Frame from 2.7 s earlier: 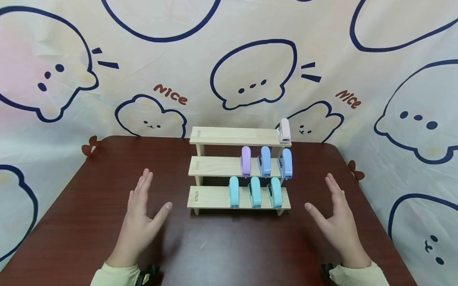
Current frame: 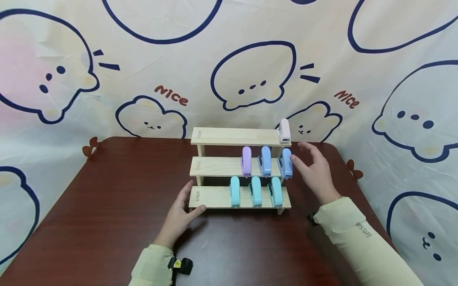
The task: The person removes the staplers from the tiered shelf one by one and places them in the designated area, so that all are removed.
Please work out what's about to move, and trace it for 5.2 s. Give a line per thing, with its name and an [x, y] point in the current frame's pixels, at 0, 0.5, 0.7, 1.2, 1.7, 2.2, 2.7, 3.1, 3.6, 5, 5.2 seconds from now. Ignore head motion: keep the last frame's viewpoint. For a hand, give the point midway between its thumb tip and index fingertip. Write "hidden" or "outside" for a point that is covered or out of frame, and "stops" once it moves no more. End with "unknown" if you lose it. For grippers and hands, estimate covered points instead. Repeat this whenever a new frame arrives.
small pale pink stapler: [284, 130] [284, 130] [284, 130] [284, 130] [284, 130] [287, 131] [291, 133] [297, 134] [302, 137] [310, 150] [312, 151]
right hand: [291, 149] [288, 142] [286, 140] [280, 137] [280, 138] [282, 138] [285, 140] [291, 142] [295, 145] [305, 157] [306, 158]

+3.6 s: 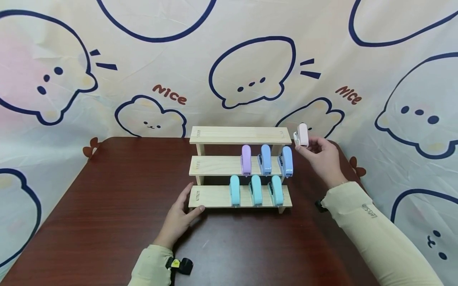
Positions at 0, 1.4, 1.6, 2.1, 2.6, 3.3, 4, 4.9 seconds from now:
small pale pink stapler: [302, 135] [311, 148] [312, 149] [314, 152] [315, 155] [317, 158] [320, 161] [319, 165]
right hand: [296, 143] [306, 155] [307, 156] [309, 159] [310, 161] [313, 164] [316, 167] [315, 170]

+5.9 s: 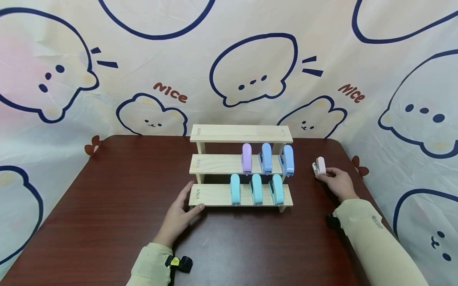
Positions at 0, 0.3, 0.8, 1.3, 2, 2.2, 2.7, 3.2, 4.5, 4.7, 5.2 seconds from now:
right hand: [316, 172] [316, 173] [320, 170] [326, 173] [329, 169] [327, 165] [317, 156] [306, 157] [284, 162] stops

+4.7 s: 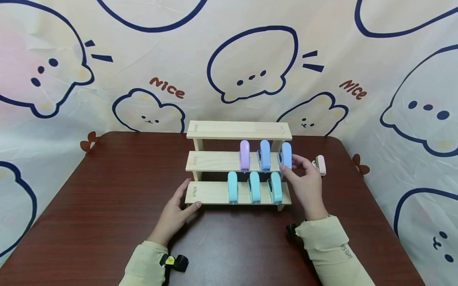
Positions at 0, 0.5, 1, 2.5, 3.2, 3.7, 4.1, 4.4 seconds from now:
blue stapler: [286, 156] [287, 158] [289, 159] [294, 163] [303, 165] [305, 168] [309, 170] [312, 171]
right hand: [282, 160] [283, 160] [286, 161] [289, 167] [299, 168] [302, 170] [305, 172] [308, 173]

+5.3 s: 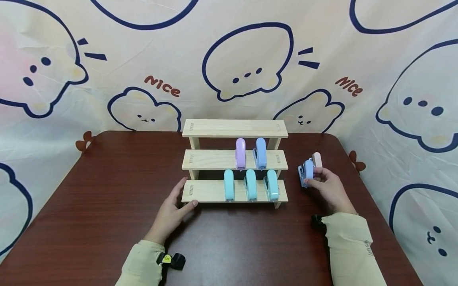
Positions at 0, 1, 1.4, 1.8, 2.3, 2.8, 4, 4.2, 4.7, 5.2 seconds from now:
right hand: [303, 174] [299, 176] [299, 177] [298, 177] [300, 174] [310, 163] [285, 160] [279, 162] [268, 162] [261, 154]

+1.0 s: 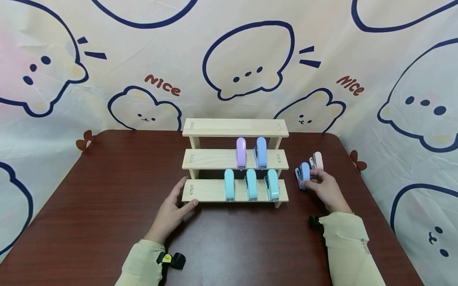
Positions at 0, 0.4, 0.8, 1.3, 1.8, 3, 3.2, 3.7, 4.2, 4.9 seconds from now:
right hand: [300, 176] [300, 177] [299, 177] [301, 174] [311, 163] [286, 159] [280, 161] [269, 162] [261, 153] [259, 151]

